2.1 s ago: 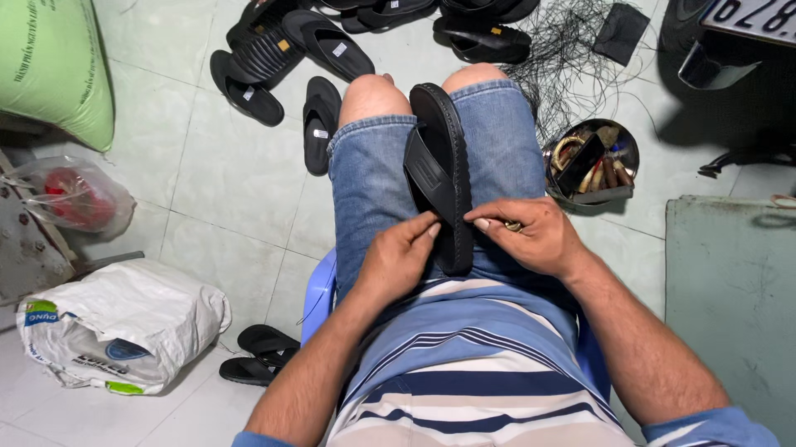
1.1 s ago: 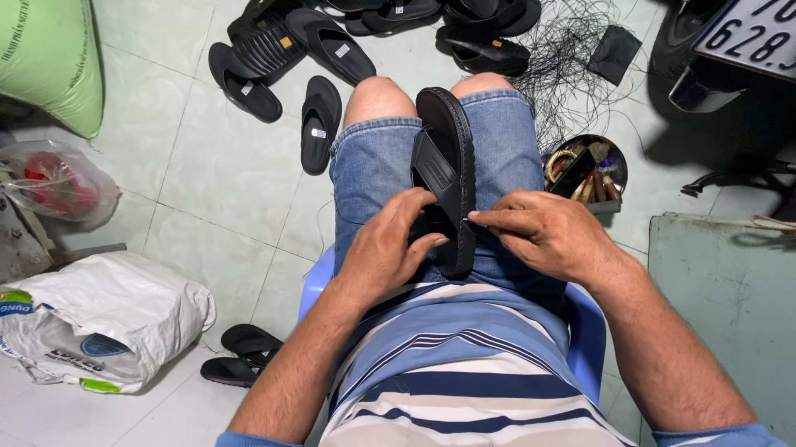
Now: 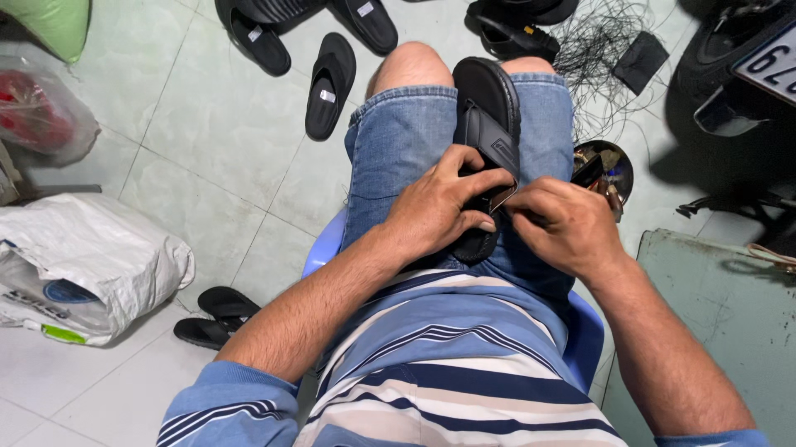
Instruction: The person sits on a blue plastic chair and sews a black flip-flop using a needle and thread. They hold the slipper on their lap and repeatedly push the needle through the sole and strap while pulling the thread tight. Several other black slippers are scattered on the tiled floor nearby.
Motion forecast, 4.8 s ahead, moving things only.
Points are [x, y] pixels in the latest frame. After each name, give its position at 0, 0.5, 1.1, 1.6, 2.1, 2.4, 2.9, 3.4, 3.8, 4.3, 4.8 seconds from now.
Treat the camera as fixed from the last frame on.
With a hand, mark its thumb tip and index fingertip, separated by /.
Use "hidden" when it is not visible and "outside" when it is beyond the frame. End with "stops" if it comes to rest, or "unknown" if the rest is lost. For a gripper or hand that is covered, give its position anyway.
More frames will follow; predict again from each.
black flip-flop: [486, 155] [480, 163] [480, 162] [484, 157] [486, 166] [484, 168] [483, 171] [480, 171] [484, 175] [479, 169] [482, 161]
sewing awl with needle tip: [510, 201] [506, 217] [503, 215] [555, 215] [500, 228] [706, 231] [519, 229] [533, 218] [544, 214] [511, 217] hidden
black sewing thread: hidden hidden hidden [528, 215] [491, 225] hidden hidden hidden hidden hidden hidden
left hand: [496, 225]/[513, 174] [447, 258]/[449, 251] [473, 226]/[494, 198] [519, 230]/[518, 208] [487, 244]/[487, 234] [477, 238]/[479, 235] [461, 230]/[470, 224] [463, 237]/[453, 202] [434, 229]/[448, 215] [468, 236]/[463, 190] [487, 234]/[489, 187]
right hand: [509, 213]/[504, 202] [508, 221]/[500, 212] [504, 227]/[493, 214] [575, 239]/[540, 196] [500, 233]/[503, 221] [703, 202]/[698, 194] [504, 224]/[502, 210] [505, 214]/[505, 209] [529, 219]/[522, 198] [521, 227]/[501, 211] [503, 228]/[504, 220]

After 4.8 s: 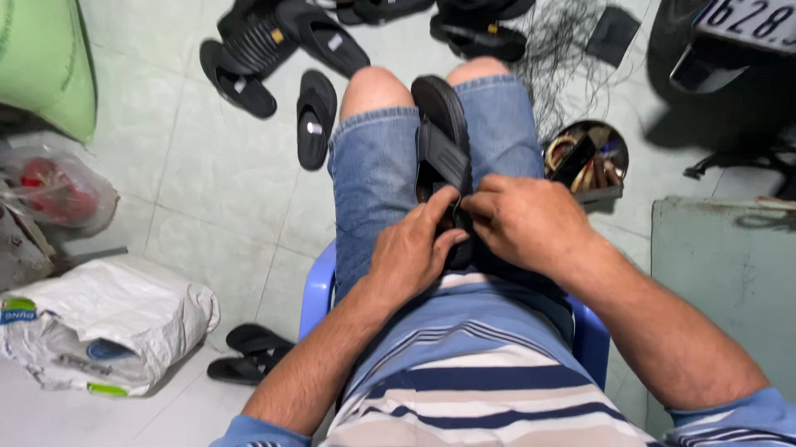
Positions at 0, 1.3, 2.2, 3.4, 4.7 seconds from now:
sewing awl with needle tip: hidden [532, 202] [789, 118] [503, 216] [488, 200]
left hand: [462, 235]/[454, 191] [469, 232]/[462, 196] [443, 247]/[450, 237] [429, 225]/[441, 209] [471, 217]/[477, 175]
right hand: [475, 227]/[476, 219] [554, 206]/[507, 187] outside [474, 215]/[469, 207] [504, 211]/[489, 199]

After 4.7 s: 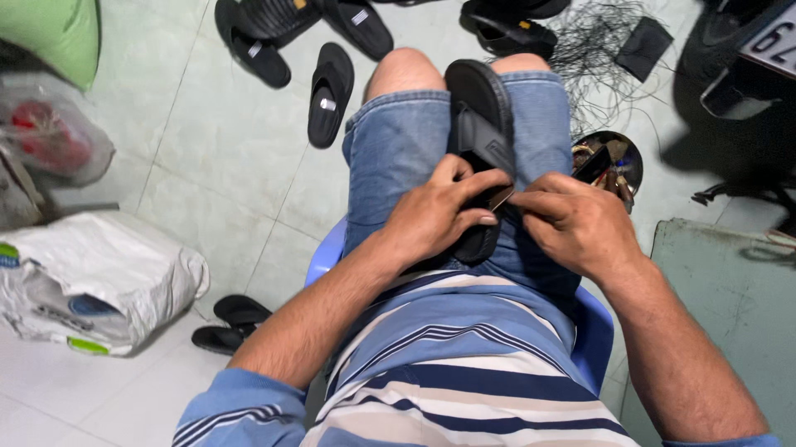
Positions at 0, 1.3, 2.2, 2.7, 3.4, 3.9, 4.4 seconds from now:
black flip-flop: [480, 159] [472, 166] [474, 169] [484, 169] [473, 172] [473, 175] [479, 172]
sewing awl with needle tip: [510, 201] [506, 210] [548, 212] [501, 220] [507, 211] [527, 208] [558, 202]
black sewing thread: hidden [446, 202] [515, 211] [488, 215] hidden hidden hidden
left hand: [493, 217]/[505, 174] [451, 210]/[449, 192] [508, 229]/[508, 204] [483, 240]/[486, 233] [448, 231]/[453, 224] [455, 240]/[447, 200] [375, 202]/[388, 205]
right hand: [525, 215]/[511, 200] [502, 216]/[495, 204] [564, 232]/[535, 186] [496, 226]/[498, 223] [499, 219]/[503, 196] [502, 209]/[499, 199] [542, 208]/[529, 175]

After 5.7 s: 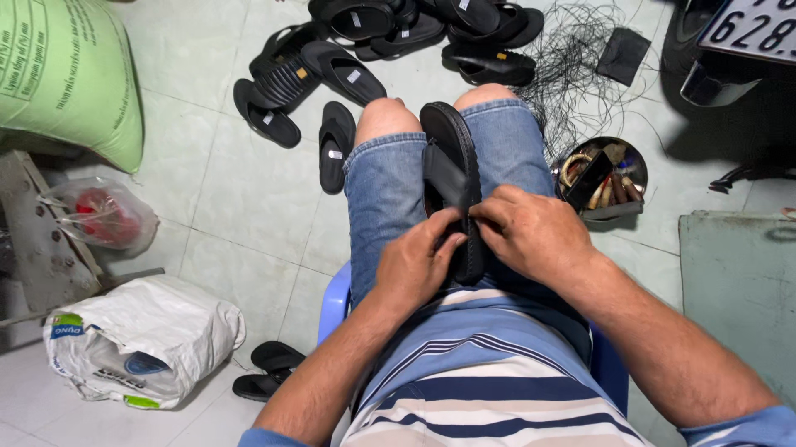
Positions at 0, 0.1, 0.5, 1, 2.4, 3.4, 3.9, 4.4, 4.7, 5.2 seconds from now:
black flip-flop: [453, 190] [454, 189] [451, 190] [453, 187] [450, 187] [450, 190] [449, 192] [456, 183] [459, 175] [456, 182]
sewing awl with needle tip: [479, 220] [484, 218] [483, 220] [555, 190] [499, 215] [525, 253] [487, 217] [491, 216] [491, 206] [486, 210]
black sewing thread: hidden hidden [441, 220] [506, 192] hidden hidden hidden hidden hidden hidden
left hand: [458, 235]/[456, 215] [436, 240]/[437, 231] [434, 228]/[437, 216] [460, 239]/[465, 208] [434, 243]/[441, 234] [369, 240]/[376, 243] [452, 245]/[432, 199] [469, 236]/[468, 193] [477, 230]/[480, 183] [468, 235]/[466, 195]
right hand: [478, 224]/[477, 215] [481, 224]/[477, 215] [477, 224]/[474, 216] [568, 206]/[528, 185] [493, 222]/[481, 203] [505, 256]/[490, 240] [495, 224]/[480, 212] [501, 222]/[486, 213] [507, 213]/[491, 204] [497, 216]/[487, 204]

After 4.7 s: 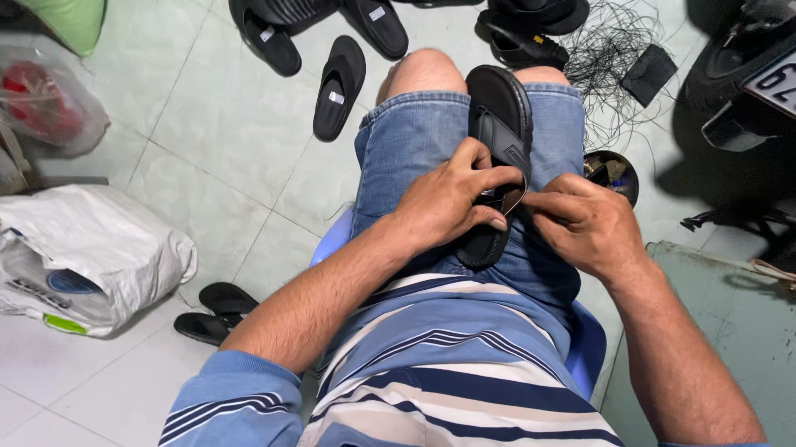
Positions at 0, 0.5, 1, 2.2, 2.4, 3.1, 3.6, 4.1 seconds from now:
black flip-flop: [498, 161] [495, 168] [491, 172] [499, 178] [499, 177] [498, 182] [481, 177] [479, 178]
sewing awl with needle tip: [519, 202] [517, 207] [519, 214] [567, 221] [538, 211] [679, 204] [535, 213] [539, 218]
black sewing thread: hidden hidden [480, 222] [528, 208] [518, 211] hidden hidden hidden
left hand: [504, 226]/[522, 177] [494, 229]/[503, 186] [475, 227]/[482, 218] [507, 216]/[511, 209] [496, 231]/[501, 224] [466, 233]/[482, 213] [470, 296]/[480, 312] [458, 227]/[467, 208]
right hand: [533, 214]/[521, 201] [527, 215]/[519, 200] [518, 221]/[509, 208] [539, 234]/[538, 190] [531, 212]/[535, 219] [726, 195]/[733, 169] [515, 210]/[515, 202] [512, 210]/[510, 205]

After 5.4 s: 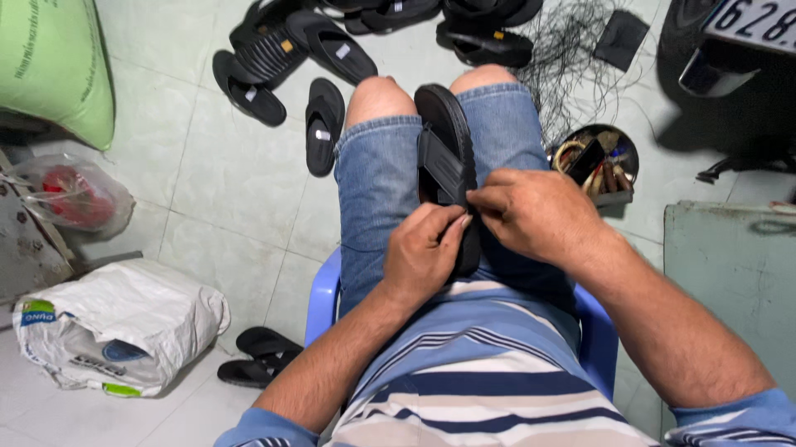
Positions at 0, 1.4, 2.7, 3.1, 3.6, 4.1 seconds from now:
black flip-flop: [446, 176] [443, 179] [449, 167] [460, 171] [461, 183] [464, 187]
sewing awl with needle tip: hidden [523, 197] [512, 199] [577, 183] [519, 212] [536, 233]
black sewing thread: hidden [493, 199] hidden [331, 212] hidden hidden
left hand: [465, 217]/[465, 210] [475, 227]/[467, 191] [430, 227]/[434, 221] [348, 219]/[365, 227] [449, 229]/[446, 204] [414, 225]/[432, 217]
right hand: [483, 213]/[476, 205] [548, 204]/[497, 186] [502, 207]/[496, 183] [539, 185]/[533, 176] [492, 215]/[490, 187] [511, 236]/[506, 223]

